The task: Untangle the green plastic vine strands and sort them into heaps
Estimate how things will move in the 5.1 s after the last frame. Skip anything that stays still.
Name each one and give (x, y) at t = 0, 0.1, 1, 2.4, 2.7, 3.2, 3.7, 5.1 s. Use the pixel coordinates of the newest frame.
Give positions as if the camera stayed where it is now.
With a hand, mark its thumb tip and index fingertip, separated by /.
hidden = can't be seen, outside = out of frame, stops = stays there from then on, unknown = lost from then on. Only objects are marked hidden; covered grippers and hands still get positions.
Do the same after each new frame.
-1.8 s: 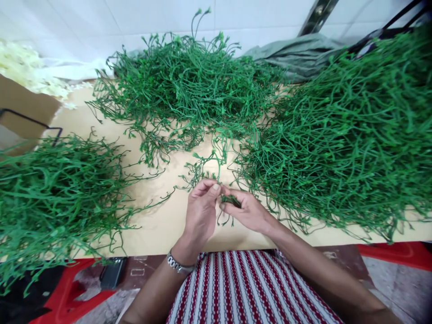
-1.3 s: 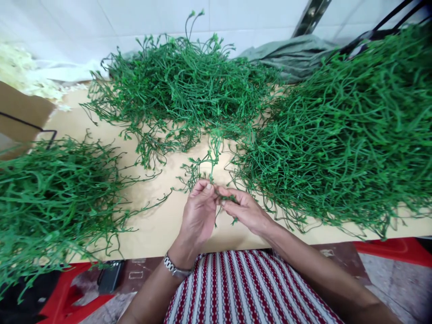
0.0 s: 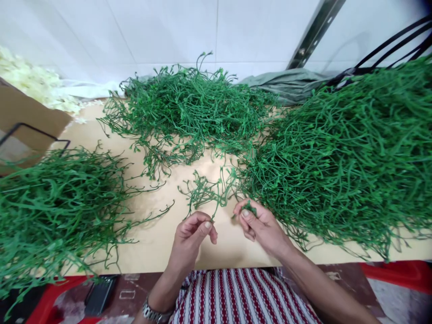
tangled green plastic vine strands: (211, 191) (212, 193) (206, 202) (204, 202) (204, 200) (204, 199) (204, 198) (206, 195)
small bunch of green plastic vines: (250, 209) (246, 205) (244, 214) (228, 227) (228, 226) (228, 226) (233, 225) (251, 224)
left hand: (212, 222)/(211, 224) (216, 226)/(216, 228) (218, 212)/(214, 209) (216, 209)/(206, 207) (216, 212)/(204, 206) (216, 205)/(206, 199) (226, 200)/(216, 195) (224, 201)/(216, 199)
right hand: (240, 208)/(236, 215) (238, 205)/(234, 208) (231, 217)/(232, 210) (231, 225)/(219, 213) (222, 223)/(221, 226) (225, 222)/(225, 231) (233, 224)/(230, 229) (238, 219)/(230, 214)

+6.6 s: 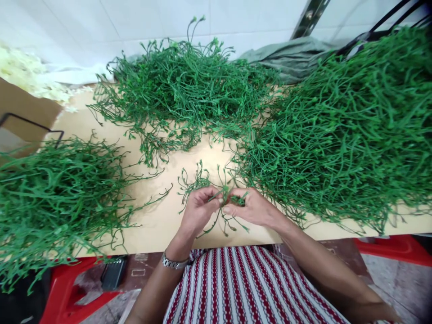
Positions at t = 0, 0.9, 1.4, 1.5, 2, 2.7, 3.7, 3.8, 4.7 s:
tangled green plastic vine strands: (211, 189) (204, 188) (204, 190) (203, 189) (203, 185) (203, 186) (208, 182) (208, 181) (214, 178)
small bunch of green plastic vines: (238, 200) (236, 209) (240, 204) (241, 205) (233, 202) (238, 202) (236, 198) (237, 195) (238, 210)
left hand: (223, 201)/(222, 203) (219, 198)/(213, 195) (218, 201)/(213, 196) (218, 199)/(212, 195) (220, 187)/(212, 185) (221, 191)/(211, 194) (222, 190)/(223, 192) (223, 191)/(223, 193) (222, 203)/(224, 207)
right hand: (223, 209)/(223, 208) (225, 211)/(228, 217) (225, 210)/(231, 216) (224, 208)/(230, 213) (225, 202)/(221, 203) (222, 209)/(224, 214) (236, 192)/(227, 192) (231, 193)/(224, 191) (245, 205)/(238, 213)

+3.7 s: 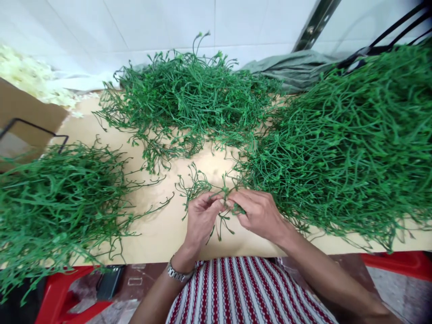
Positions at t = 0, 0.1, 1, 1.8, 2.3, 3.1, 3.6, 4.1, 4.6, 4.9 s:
tangled green plastic vine strands: (209, 192) (209, 191) (216, 188) (196, 187) (200, 182) (202, 183) (210, 187) stops
small bunch of green plastic vines: (238, 209) (238, 205) (240, 222) (324, 161) hidden hidden hidden hidden hidden hidden
left hand: (224, 201)/(225, 203) (224, 201)/(225, 204) (224, 215)/(226, 219) (204, 188)/(201, 193) (209, 190)/(205, 192) (212, 191)/(207, 193) (210, 189)/(207, 188) (210, 194)/(208, 193) (215, 200)/(211, 196) (217, 206)/(215, 202)
right hand: (238, 203)/(229, 202) (233, 204)/(226, 201) (247, 217)/(240, 224) (312, 149)/(308, 155) (402, 67)/(416, 41) outside (354, 96)/(343, 75) (277, 185)/(265, 177) (224, 217)/(220, 216) (224, 212)/(221, 216)

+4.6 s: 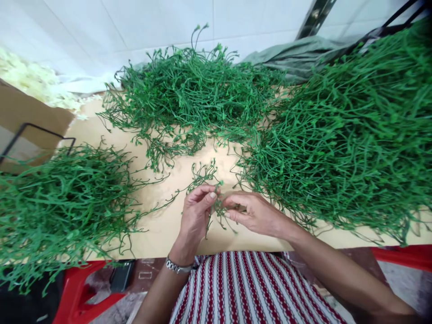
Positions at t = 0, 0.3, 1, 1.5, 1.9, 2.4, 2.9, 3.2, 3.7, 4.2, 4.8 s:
tangled green plastic vine strands: (213, 187) (212, 185) (213, 188) (216, 193) (215, 198) (218, 196) (217, 190) (213, 187) stops
small bunch of green plastic vines: hidden hidden hidden hidden hidden (237, 228) (269, 174) (233, 202) (237, 210) (240, 206) (237, 208)
left hand: (219, 195)/(215, 192) (221, 201)/(219, 198) (225, 211)/(220, 221) (232, 221)/(228, 230) (233, 231)/(228, 239) (229, 220)/(224, 227) (230, 204)/(222, 213) (229, 197)/(224, 209) (224, 196)/(221, 207) (225, 205)/(224, 202) (222, 210)/(219, 216)
right hand: (228, 212)/(225, 211) (229, 208)/(226, 211) (227, 213)/(229, 217) (233, 219)/(239, 229) (230, 227)/(242, 237) (229, 220)/(239, 229) (265, 174)/(256, 180) (224, 209)/(226, 208) (228, 208)/(224, 215) (227, 204)/(229, 212) (226, 212)/(229, 214)

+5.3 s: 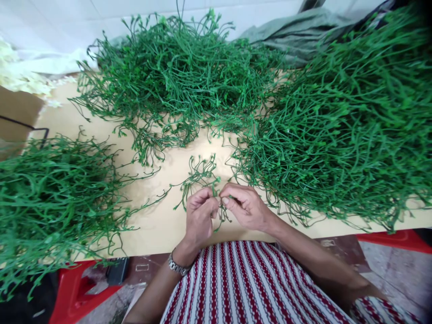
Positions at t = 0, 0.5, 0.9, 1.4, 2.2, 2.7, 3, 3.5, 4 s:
tangled green plastic vine strands: (206, 181) (204, 180) (203, 179) (203, 180) (199, 171) (201, 173) (200, 175) (202, 175) (207, 176)
small bunch of green plastic vines: (234, 201) (236, 199) (237, 195) (234, 205) (221, 216) (276, 172) (231, 193) (236, 201) (235, 200)
left hand: (219, 201)/(213, 209) (219, 196)/(215, 204) (221, 199)/(214, 201) (221, 195)/(213, 206) (216, 179)/(210, 190) (215, 181)/(211, 193) (216, 181)/(209, 193) (221, 194)/(215, 194) (222, 198)/(218, 202)
right hand: (224, 199)/(225, 208) (224, 198)/(223, 205) (227, 195)/(224, 201) (223, 204)/(225, 212) (229, 203)/(224, 209) (275, 156)/(276, 165) (226, 200)/(221, 197) (224, 201)/(227, 205) (220, 202)/(224, 205)

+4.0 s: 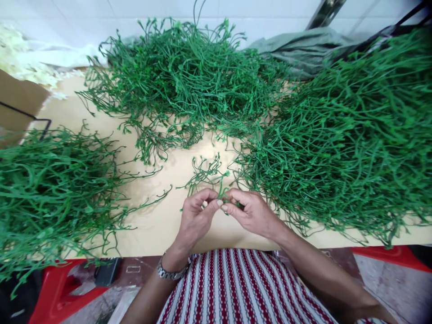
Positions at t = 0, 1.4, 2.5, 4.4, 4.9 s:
tangled green plastic vine strands: (211, 179) (225, 182) (211, 171) (219, 177) (219, 177)
small bunch of green plastic vines: (238, 204) (246, 222) (236, 216) hidden hidden
left hand: (225, 202)/(220, 206) (230, 206)/(220, 210) (225, 190)/(223, 190) (224, 216)/(229, 209) (226, 202)/(230, 207)
right hand: (222, 206)/(226, 209) (232, 212)/(240, 219) (222, 192)/(221, 200) unknown

